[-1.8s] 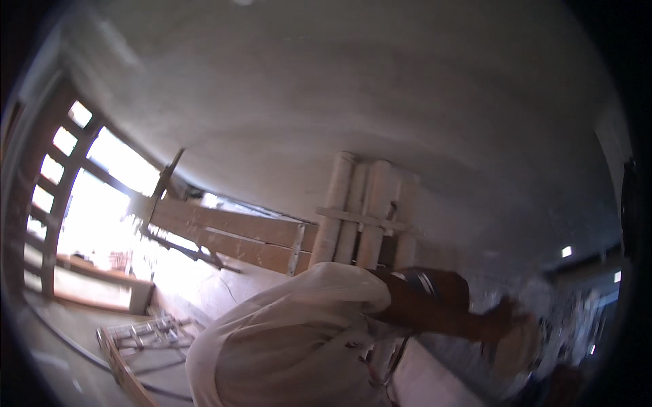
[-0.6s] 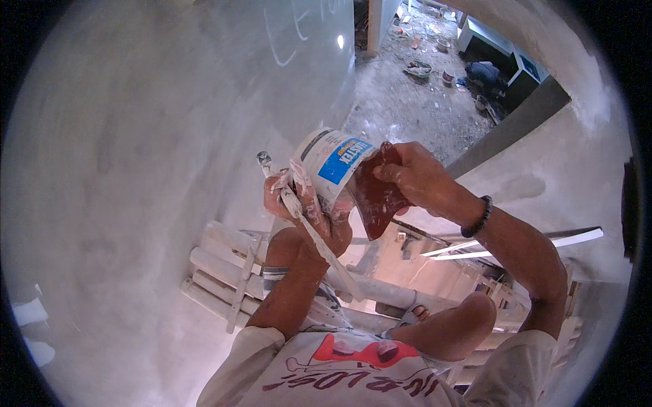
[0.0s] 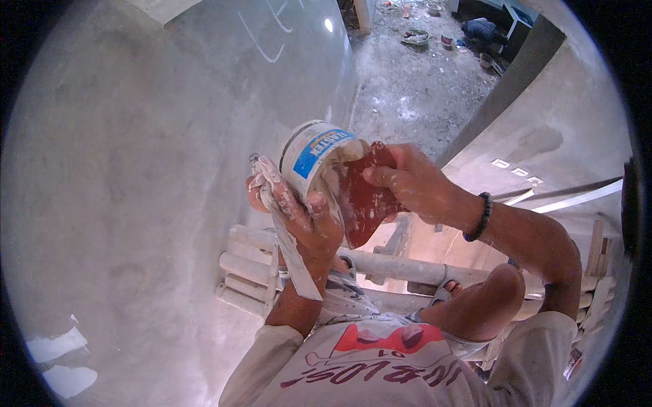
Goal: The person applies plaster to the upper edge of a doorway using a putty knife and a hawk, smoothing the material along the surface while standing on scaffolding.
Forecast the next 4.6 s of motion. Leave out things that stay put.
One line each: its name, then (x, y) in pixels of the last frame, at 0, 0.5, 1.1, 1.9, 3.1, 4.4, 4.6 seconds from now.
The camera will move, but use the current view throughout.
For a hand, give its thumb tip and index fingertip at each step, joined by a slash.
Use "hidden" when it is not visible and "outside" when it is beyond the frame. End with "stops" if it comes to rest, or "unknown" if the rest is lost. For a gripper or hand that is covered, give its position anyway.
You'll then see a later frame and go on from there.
small white plaster tub with blue label: (324, 165) (325, 172) (371, 220) (378, 244) (269, 211) (502, 288) (500, 295)
red plastic scraper: (368, 193) (391, 168) (390, 93) outside (442, 66) (530, 262) (526, 275)
plaster-covered putty knife: (284, 229) (242, 196) (296, 161) (320, 175) (195, 198) hidden hidden
left hand: (312, 195)/(271, 168) (286, 170)/(282, 154) (346, 173)/(349, 161) (365, 198)/(368, 174) (238, 187)/(243, 175) (534, 273)/(521, 275) (531, 282)/(517, 283)
right hand: (368, 171)/(361, 175) (397, 149)/(392, 141) (420, 89)/(410, 77) outside (455, 59)/(449, 41) (520, 263)/(516, 244) (520, 277)/(520, 258)

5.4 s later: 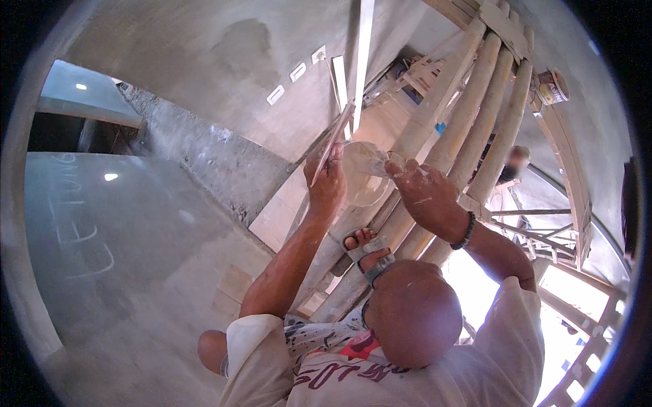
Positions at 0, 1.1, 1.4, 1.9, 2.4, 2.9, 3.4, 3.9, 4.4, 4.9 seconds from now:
small white plaster tub with blue label: (363, 174) (321, 163) (325, 170) (314, 183) (246, 285) (234, 326) (257, 342) (271, 341) (272, 342) (262, 315)
red plastic scraper: (331, 142) (290, 164) (296, 160) (272, 132) (290, 213) (290, 274) (300, 280) (303, 283) (282, 269) (209, 242)
plaster-covered putty knife: (379, 165) (341, 185) (348, 188) (360, 183) (343, 146) (302, 241) (314, 241) (317, 242) (314, 186) (219, 316)
left hand: (338, 149)/(332, 141) (294, 162)/(289, 143) (296, 160)/(295, 150) (281, 144)/(288, 142) (278, 231)/(292, 223) (269, 294)/(269, 288) (285, 307)/(285, 303) (290, 305)/(293, 303) (269, 291)/(278, 292) (221, 266)/(238, 263)
right hand: (404, 184)/(393, 166) (356, 193)/(352, 182) (360, 195)/(354, 183) (384, 199)/(374, 178) (366, 177)/(353, 148) (329, 225)/(310, 228) (336, 231)/(319, 231) (343, 228)/(324, 228) (351, 188)/(338, 184) (250, 309)/(234, 308)

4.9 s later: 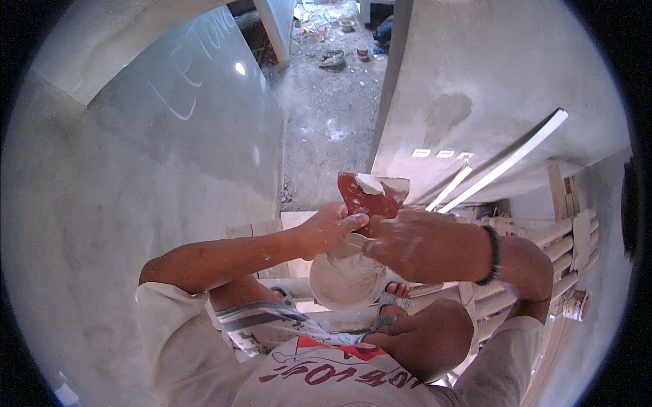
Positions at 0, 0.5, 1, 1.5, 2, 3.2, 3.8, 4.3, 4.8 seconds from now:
small white plaster tub with blue label: (347, 277) (310, 272) (268, 244) (224, 246) (229, 248) (246, 239) (253, 242) (265, 238) (267, 245)
red plastic scraper: (372, 197) (301, 192) (239, 175) (233, 119) outside outside outside (195, 6) (183, 22)
plaster-covered putty knife: (352, 247) (320, 220) (262, 196) (204, 203) (207, 208) (224, 205) (230, 203) (245, 202) (249, 212)
left hand: (366, 219)/(369, 229) (310, 218)/(322, 218) (248, 190)/(267, 198) (187, 205)/(220, 207) (200, 215)/(225, 215) (219, 212)/(240, 208) (225, 213)/(245, 209) (243, 210)/(259, 209) (245, 216)/(260, 215)
right hand: (391, 262)/(378, 252) (318, 207)/(313, 194) (263, 179)/(255, 180) (242, 131)/(238, 122) outside outside outside outside (200, 10)/(174, 11)

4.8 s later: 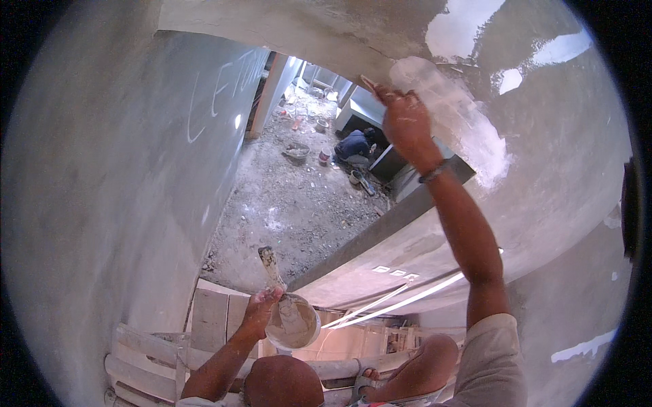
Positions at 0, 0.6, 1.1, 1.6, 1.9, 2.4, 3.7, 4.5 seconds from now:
red plastic scraper: (375, 89) (369, 18) (443, 103) (456, 69) (470, 137) (403, 116) (365, 40) (356, 19)
plaster-covered putty knife: (277, 285) (281, 285) (290, 287) (285, 291) (282, 290) (289, 287) (274, 284) (271, 287)
left hand: (278, 288)/(283, 290) (283, 293)/(289, 295) (292, 295)/(297, 298) (288, 298)/(292, 300) (283, 300)/(287, 302) (292, 299)/(296, 300) (277, 296)/(284, 297) (275, 297)/(282, 298)
right hand: (399, 100)/(381, 74) (388, 38)/(370, 19) (448, 121)/(433, 105) (476, 99)/(460, 75) (469, 146)/(463, 132) (419, 136)/(418, 109) (356, 64)/(373, 41) (371, 34)/(349, 13)

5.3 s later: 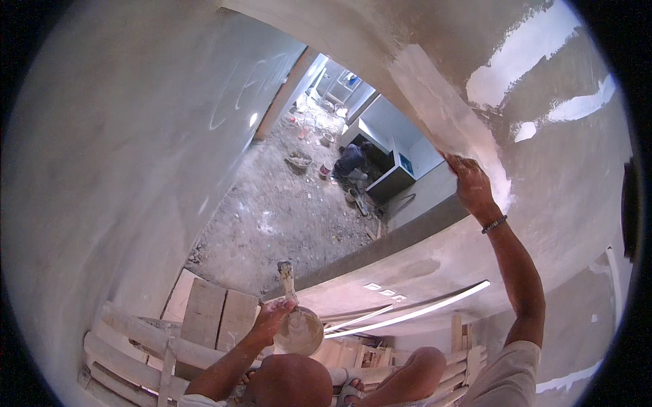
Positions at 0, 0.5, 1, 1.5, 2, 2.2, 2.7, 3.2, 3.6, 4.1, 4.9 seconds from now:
small white plaster tub with blue label: (298, 332) (286, 331) (302, 325) (298, 326) (254, 333) (244, 341) (245, 336) (266, 332) (263, 336) (266, 337) (214, 331)
red plastic scraper: (455, 162) (345, 93) (388, 57) (465, 156) (384, 87) (332, 36) (358, 79) (345, 57) (324, 38) (311, 76) (339, 4)
plaster-covered putty knife: (289, 290) (273, 290) (289, 289) (285, 286) (232, 289) (222, 300) (223, 296) (252, 295) (248, 298) (250, 299) (198, 285)
left hand: (290, 301)/(296, 304) (276, 302)/(279, 304) (291, 296)/(298, 302) (287, 295)/(296, 302) (247, 308)/(249, 306) (235, 317)/(238, 315) (236, 312)/(240, 312) (260, 311)/(263, 311) (257, 314)/(260, 314) (257, 317)/(261, 316) (209, 306)/(205, 303)
right hand: (455, 176)/(446, 157) (351, 102)/(340, 80) (393, 67)/(382, 60) (468, 171)/(457, 158) (389, 94)/(381, 84) (352, 44)/(338, 27) (366, 83)/(352, 67) (354, 67)/(327, 59) (333, 54)/(321, 26) (320, 88)/(314, 66) (344, 15)/outside

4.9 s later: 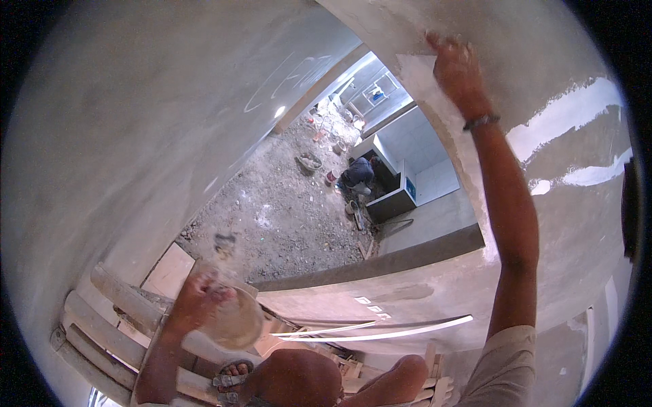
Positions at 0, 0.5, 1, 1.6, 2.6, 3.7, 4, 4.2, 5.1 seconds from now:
small white plaster tub with blue label: (232, 317) (76, 246) hidden hidden hidden (24, 176) (31, 180) (32, 182) (28, 159)
red plastic scraper: (435, 41) (409, 42) (446, 108) (486, 139) (490, 163) (497, 236) (484, 178) (448, 122) (464, 222)
plaster-covered putty knife: (224, 267) (89, 131) hidden hidden hidden hidden (43, 92) (43, 93) hidden
left hand: (234, 291)/(226, 287) (72, 187)/(83, 161) unknown
right hand: (436, 52)/(432, 35) (418, 55)/(404, 35) (447, 123)/(439, 107) (484, 157)/(490, 130) (487, 176)/(483, 160) (488, 239)/(499, 233) (465, 180)/(487, 177) (440, 137)/(448, 127) (453, 228)/(467, 218)

